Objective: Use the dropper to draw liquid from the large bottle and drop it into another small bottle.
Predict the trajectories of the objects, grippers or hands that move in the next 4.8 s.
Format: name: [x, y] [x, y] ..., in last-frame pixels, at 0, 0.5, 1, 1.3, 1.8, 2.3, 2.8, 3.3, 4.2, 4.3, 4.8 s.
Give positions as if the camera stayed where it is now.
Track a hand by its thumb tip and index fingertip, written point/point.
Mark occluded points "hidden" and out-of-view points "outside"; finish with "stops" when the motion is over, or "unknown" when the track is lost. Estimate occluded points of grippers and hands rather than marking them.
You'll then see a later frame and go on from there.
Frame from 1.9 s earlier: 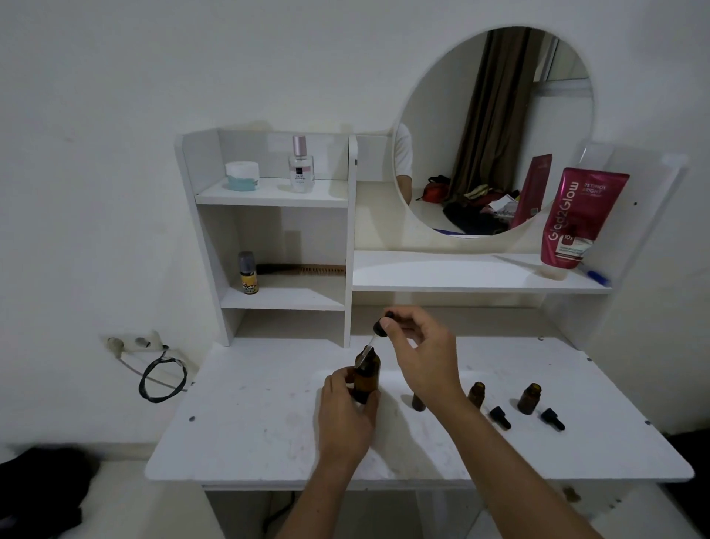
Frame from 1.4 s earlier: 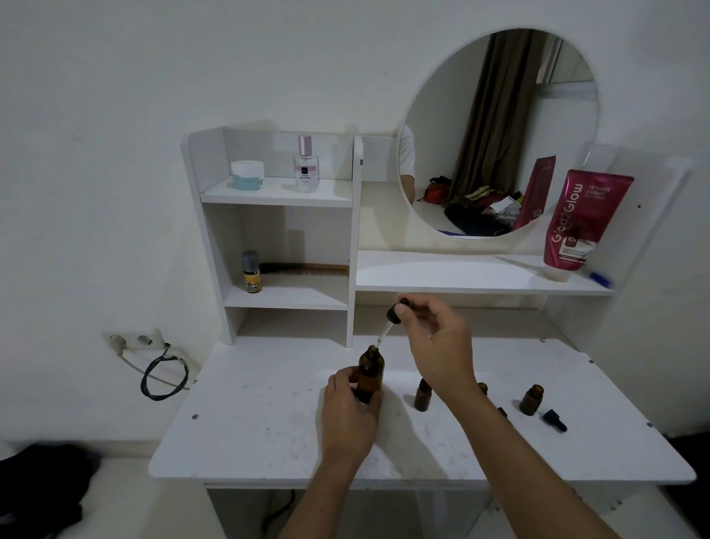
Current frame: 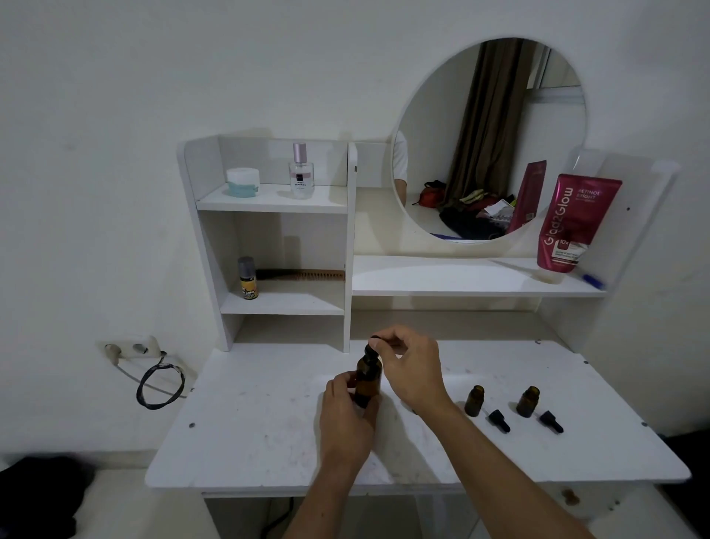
large glass dropper with black cap: [373, 349] [377, 332] [433, 320] [499, 344] [518, 355] [492, 371] [491, 374] [500, 359] [399, 315] [395, 315] [372, 354]
left hand: [374, 391]/[357, 374] [377, 396]/[347, 371] [408, 416]/[381, 398] [467, 436]/[455, 413] [488, 408]/[465, 383] [477, 403]/[477, 392] [475, 403]/[475, 391] [478, 415]/[460, 389] [376, 399]/[345, 369] [372, 397]/[348, 368] [368, 394]/[358, 375]
right hand: [376, 342]/[373, 340] [383, 325]/[380, 317] [442, 314]/[441, 303] [511, 339]/[510, 329] [532, 352]/[530, 344] [500, 365]/[497, 365] [500, 368]/[494, 368] [510, 356]/[505, 346] [410, 312]/[406, 300] [404, 312]/[400, 302] [373, 346]/[371, 338]

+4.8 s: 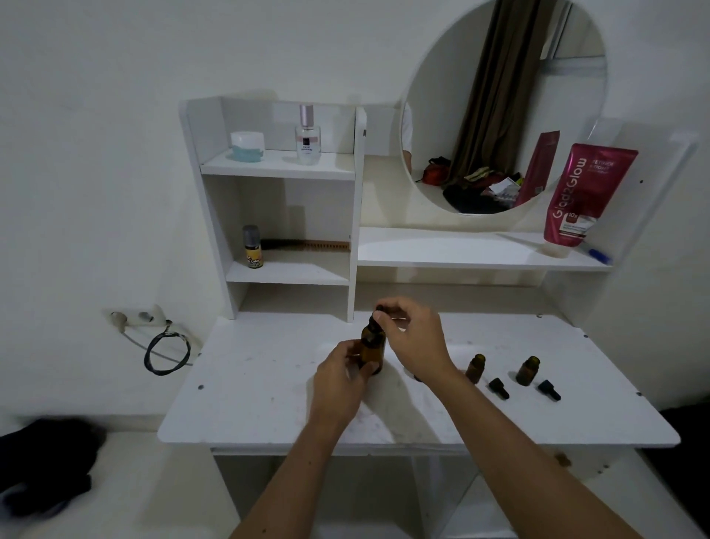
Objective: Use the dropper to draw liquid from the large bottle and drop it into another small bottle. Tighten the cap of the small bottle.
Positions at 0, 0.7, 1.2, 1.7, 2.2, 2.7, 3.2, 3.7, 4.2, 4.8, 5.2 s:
small black dropper cap: [499, 388] [501, 388] [502, 388] [520, 383] [509, 353] [483, 357] stops
left hand: [373, 361]/[362, 344] [379, 373]/[362, 357] [484, 394]/[471, 367] [480, 374]/[474, 358] [479, 374]/[477, 361] [478, 373]/[480, 362] [475, 374]/[479, 363] [477, 371]/[480, 364] [477, 369]/[476, 362] [476, 375]/[474, 358] [431, 402]/[426, 394]
right hand: [379, 314]/[376, 306] [495, 372]/[494, 361] [504, 396]/[507, 393] [525, 394]/[527, 386] [520, 358]/[516, 344] [491, 355]/[480, 344] [481, 349]/[487, 347] [489, 357]/[478, 343] [487, 361]/[478, 347] [478, 363]/[477, 345] [441, 342]/[443, 326]

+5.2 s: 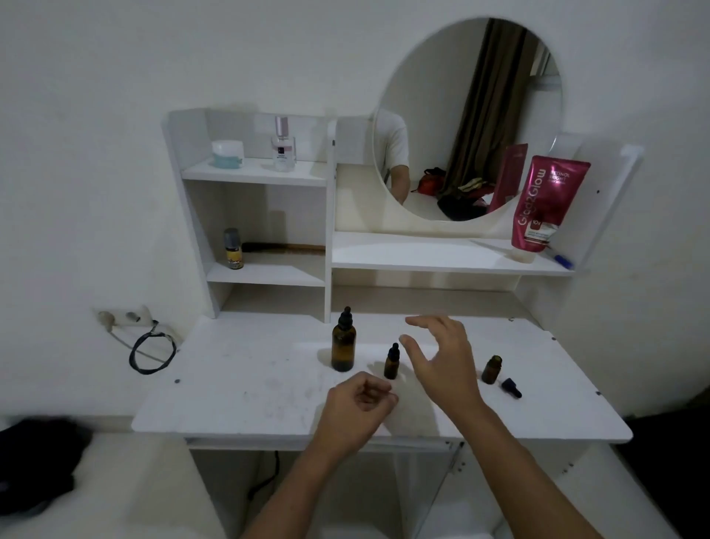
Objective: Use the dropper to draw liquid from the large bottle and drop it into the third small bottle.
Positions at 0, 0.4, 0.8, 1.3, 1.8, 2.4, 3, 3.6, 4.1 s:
large glass dropper with black cap: [346, 318] [346, 320] [347, 323] [352, 299] [452, 299] [536, 332] [510, 341] [502, 343] [511, 332]
left hand: [393, 396]/[389, 389] [351, 358]/[325, 336] [344, 355]/[335, 340] [345, 355]/[335, 340] [392, 374]/[370, 363] [504, 382]/[483, 350] [490, 372]/[491, 361] [489, 371]/[489, 362] [485, 372]/[482, 357]
right hand: [404, 339]/[406, 324] [343, 314]/[347, 303] [348, 312]/[345, 315] [353, 287]/[350, 285] [460, 292]/[458, 284] [550, 326]/[547, 320] [519, 333]/[516, 330] [510, 336]/[507, 335] [518, 325]/[515, 321]

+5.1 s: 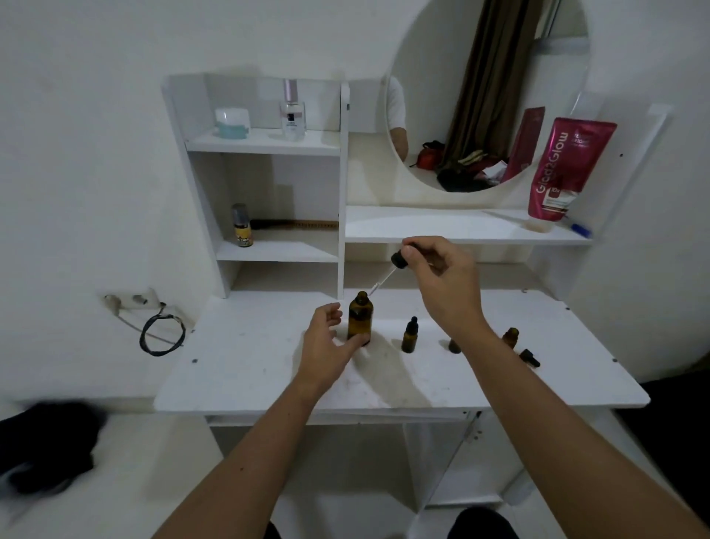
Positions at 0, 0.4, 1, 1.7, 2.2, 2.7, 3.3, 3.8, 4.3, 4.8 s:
large glass dropper with black cap: [401, 259] [376, 266] [366, 286] [414, 253] [559, 301] [566, 299] [537, 315] [531, 317] [550, 292] [436, 275]
left hand: [368, 336]/[341, 307] [365, 334]/[352, 317] [365, 334]/[352, 318] [362, 340]/[338, 314] [450, 369]/[444, 357] [517, 363]/[498, 332] [510, 346]/[510, 336] [510, 344]/[511, 337] [508, 364]/[501, 338] [377, 351]/[379, 341]
right hand: [409, 251]/[405, 243] [383, 259]/[380, 251] [370, 275]/[368, 279] [424, 244]/[419, 237] [570, 295]/[566, 290] [578, 294]/[574, 288] [544, 311]/[540, 312] [536, 312]/[533, 314] [557, 289]/[556, 281] [444, 267]/[443, 260]

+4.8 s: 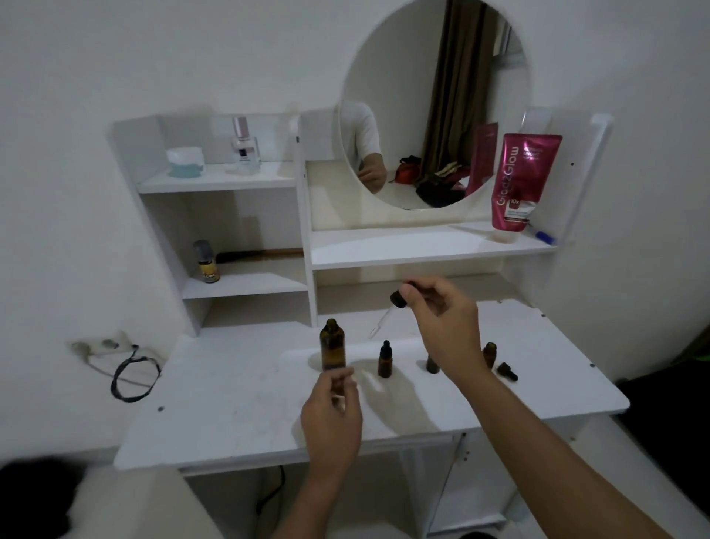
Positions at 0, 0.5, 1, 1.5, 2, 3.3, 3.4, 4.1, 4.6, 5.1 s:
large glass dropper with black cap: [399, 298] [348, 285] [334, 319] [335, 308] [414, 279] [510, 326] [506, 332] [501, 331] [509, 315] [452, 296]
left hand: [351, 380]/[352, 370] [341, 357]/[324, 344] [337, 358]/[324, 345] [339, 358]/[322, 345] [343, 373]/[311, 350] [488, 361]/[485, 349] [487, 361]/[486, 350] [484, 360]/[485, 351] [480, 364]/[473, 348] [452, 402]/[447, 383]
right hand: [407, 290]/[406, 283] [353, 279]/[352, 272] [335, 311]/[334, 312] [339, 300]/[335, 297] [424, 272]/[422, 262] [517, 320]/[514, 317] [513, 324]/[511, 327] [510, 324]/[507, 327] [515, 306]/[510, 302] [459, 288]/[457, 280]

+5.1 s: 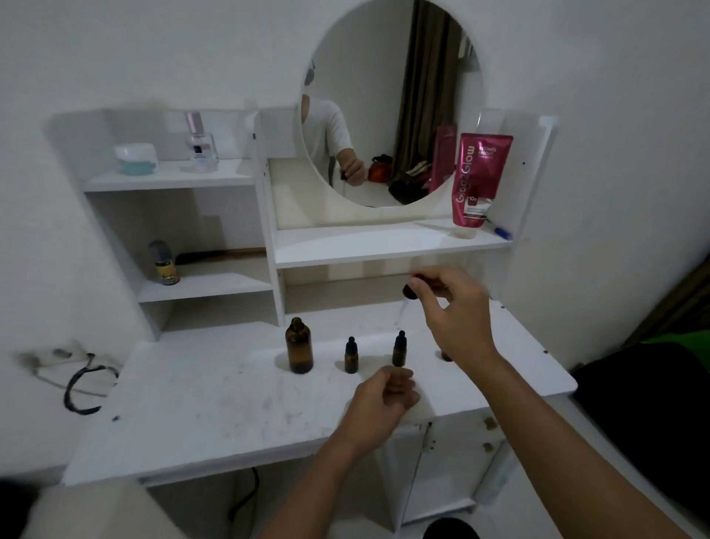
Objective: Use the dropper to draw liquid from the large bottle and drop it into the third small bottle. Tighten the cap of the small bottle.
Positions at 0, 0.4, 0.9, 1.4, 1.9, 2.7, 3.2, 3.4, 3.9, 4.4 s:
large glass dropper with black cap: [410, 290] [332, 285] [308, 289] [302, 284] [305, 277] [299, 318] stops
left hand: [414, 393]/[411, 374] [304, 381]/[299, 380] [305, 358]/[289, 343] [304, 358]/[290, 345] [304, 358]/[290, 346] [302, 358]/[290, 345] [303, 364]/[277, 344] [327, 376]/[304, 358] [449, 377]/[433, 345] [457, 350]/[450, 332]
right hand: [416, 282]/[414, 274] [337, 276]/[335, 268] [312, 281]/[310, 274] [306, 274]/[306, 266] [311, 266]/[310, 258] [295, 312]/[295, 305] [329, 307]/[331, 291] [392, 315]/[393, 303] [467, 361]/[477, 354] [476, 361]/[481, 359]

